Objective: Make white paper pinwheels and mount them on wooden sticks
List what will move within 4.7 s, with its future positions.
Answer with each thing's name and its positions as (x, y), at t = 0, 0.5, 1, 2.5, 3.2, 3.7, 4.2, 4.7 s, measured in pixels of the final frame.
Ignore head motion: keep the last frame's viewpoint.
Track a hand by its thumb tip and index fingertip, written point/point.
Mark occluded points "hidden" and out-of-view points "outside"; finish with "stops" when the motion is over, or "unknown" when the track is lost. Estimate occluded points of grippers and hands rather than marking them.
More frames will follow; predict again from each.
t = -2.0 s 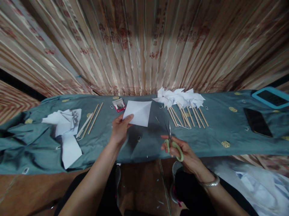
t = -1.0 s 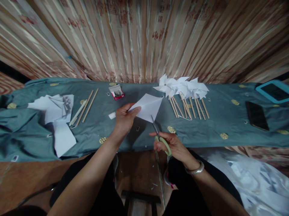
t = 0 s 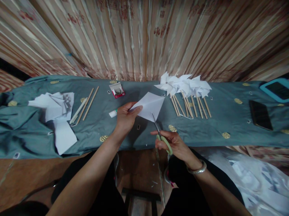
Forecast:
creased white paper square: (149, 106) (150, 106) (150, 106) (153, 110) stops
left hand: (143, 107)/(142, 106) (143, 107)/(142, 106) (143, 107)/(142, 106) (147, 110)/(147, 109) stops

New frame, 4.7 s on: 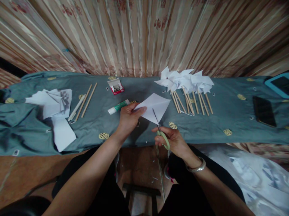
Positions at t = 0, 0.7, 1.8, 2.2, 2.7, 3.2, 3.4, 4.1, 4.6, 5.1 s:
creased white paper square: (154, 107) (147, 101) (164, 114) (158, 110) (143, 97) (148, 100) stops
green-handled scissors: (160, 130) (163, 134) (182, 114) (179, 112) (165, 129) (159, 133) stops
left hand: (147, 108)/(147, 106) (143, 104)/(141, 102) (160, 115)/(160, 110) (162, 121)/(160, 119) (149, 106)/(145, 102) (151, 108)/(148, 106) stops
right hand: (153, 138)/(151, 134) (159, 141)/(155, 137) (171, 120)/(174, 113) (165, 118)/(169, 113) (158, 135)/(155, 131) (153, 141)/(151, 138) stops

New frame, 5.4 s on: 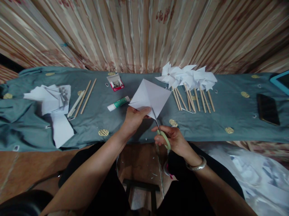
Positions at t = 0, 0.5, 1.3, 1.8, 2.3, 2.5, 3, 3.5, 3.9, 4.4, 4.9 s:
green-handled scissors: (160, 129) (160, 129) (160, 128) (160, 128) (160, 128) (160, 128) (160, 127) (160, 128) (160, 128) (159, 131) (177, 117)
left hand: (152, 108)/(151, 105) (153, 109)/(150, 104) (154, 110)/(151, 106) (155, 111)/(152, 108) (156, 111)/(152, 108) (155, 111)/(153, 108) (156, 111)/(153, 109) (155, 111)/(153, 108) (155, 111)/(153, 108) (149, 106)/(145, 102) (152, 111)/(151, 107)
right hand: (152, 139)/(151, 133) (153, 138)/(152, 133) (152, 137)/(152, 133) (153, 137)/(153, 132) (153, 137)/(153, 132) (152, 136)/(152, 132) (152, 136)/(153, 132) (152, 136)/(153, 133) (152, 136)/(153, 132) (152, 140)/(153, 135) (172, 120)/(168, 118)

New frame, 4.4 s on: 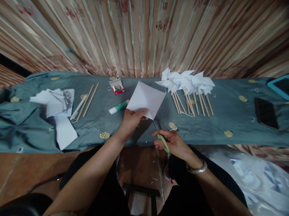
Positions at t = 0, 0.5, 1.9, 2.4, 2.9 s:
creased white paper square: (146, 100) (153, 106) (162, 109) (149, 99) (152, 99)
green-handled scissors: (159, 134) (176, 120) (179, 116) (168, 129) (162, 132)
left hand: (149, 110)/(146, 105) (152, 114)/(151, 110) (160, 112)/(158, 112) (148, 98)/(146, 98) (150, 98)/(148, 99)
right hand: (152, 143)/(153, 138) (171, 123)/(167, 122) (167, 120)/(170, 119) (163, 133)/(158, 129) (156, 138)/(152, 136)

